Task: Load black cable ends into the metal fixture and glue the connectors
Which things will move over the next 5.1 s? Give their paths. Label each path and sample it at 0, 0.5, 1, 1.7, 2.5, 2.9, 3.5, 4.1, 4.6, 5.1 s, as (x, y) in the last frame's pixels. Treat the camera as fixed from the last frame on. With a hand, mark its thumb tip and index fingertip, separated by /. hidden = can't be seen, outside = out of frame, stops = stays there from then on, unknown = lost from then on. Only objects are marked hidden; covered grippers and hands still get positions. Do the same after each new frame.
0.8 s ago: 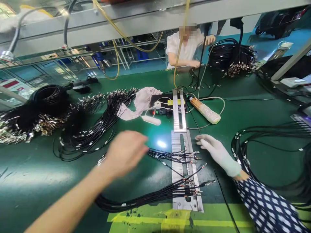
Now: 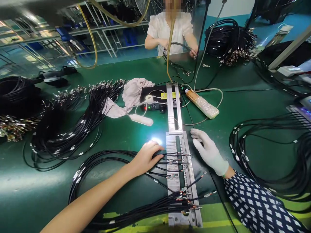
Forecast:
black cable with metal connectors: (114, 151) (120, 149) (122, 144) (122, 141) (123, 140) (123, 139) (123, 137) (124, 139) stops
left hand: (162, 155)/(164, 152) (164, 147)/(163, 150) (164, 140)/(167, 142) (165, 140)/(169, 140) stops

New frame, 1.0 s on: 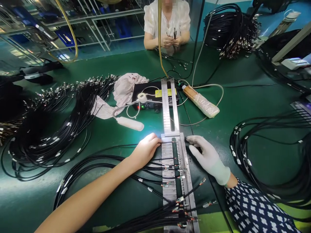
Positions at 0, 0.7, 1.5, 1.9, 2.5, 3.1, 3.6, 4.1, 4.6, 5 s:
black cable with metal connectors: (114, 146) (114, 143) (116, 142) (115, 141) (115, 139) (116, 141) (116, 141) (117, 143) (112, 143) (112, 146)
left hand: (160, 143)/(163, 144) (161, 144)/(165, 142) (160, 144)/(165, 142) (161, 144)/(165, 143) (161, 144)/(166, 142) (162, 144)/(167, 143) (162, 145)/(167, 143) (162, 143)/(166, 143) (158, 151)/(163, 146) (151, 164)/(151, 167)
right hand: (190, 145)/(186, 141) (190, 145)/(187, 139) (190, 145)/(186, 140) (190, 146)/(186, 140) (191, 146)/(187, 141) (190, 146)/(186, 140) (190, 146)/(186, 140) (190, 146)/(186, 140) (180, 146)/(180, 134) (178, 153)/(176, 137)

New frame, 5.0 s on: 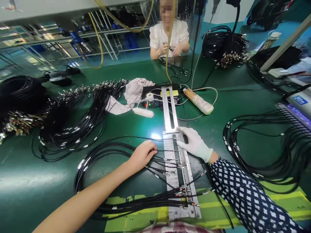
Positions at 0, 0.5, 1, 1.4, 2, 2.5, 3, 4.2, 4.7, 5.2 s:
black cable with metal connectors: (119, 144) (121, 143) (124, 142) (124, 142) (127, 141) (128, 142) (125, 144) (121, 143) stops
left hand: (157, 150)/(156, 153) (162, 144)/(167, 144) (164, 142)/(169, 141) (164, 143)/(169, 142) (164, 142)/(169, 141) (165, 141)/(170, 140) (159, 147)/(166, 143) (149, 149)/(151, 146) (162, 146)/(163, 147) (164, 144)/(166, 143)
right hand: (179, 141)/(178, 128) (188, 138)/(187, 129) (188, 139)/(186, 131) (187, 139)/(185, 131) (187, 139)/(185, 132) (187, 139)/(185, 132) (187, 139)/(185, 132) (176, 152)/(176, 153) (188, 140)/(185, 137) (187, 141)/(184, 138)

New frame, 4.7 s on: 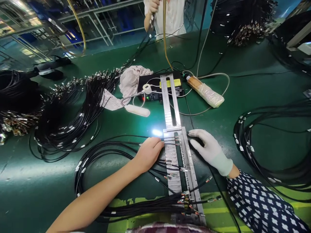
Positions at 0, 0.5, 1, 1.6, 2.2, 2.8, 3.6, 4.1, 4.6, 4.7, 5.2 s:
black cable with metal connectors: hidden hidden hidden hidden hidden hidden (112, 153) (117, 147) (120, 145) stops
left hand: (163, 146)/(164, 146) (164, 145)/(166, 142) (163, 147)/(168, 143) (164, 145)/(167, 143) (165, 145)/(168, 143) (165, 144)/(169, 143) (158, 160)/(159, 162) (160, 148)/(163, 149) (165, 148)/(169, 146) (166, 148)/(170, 146) (163, 152)/(171, 147)

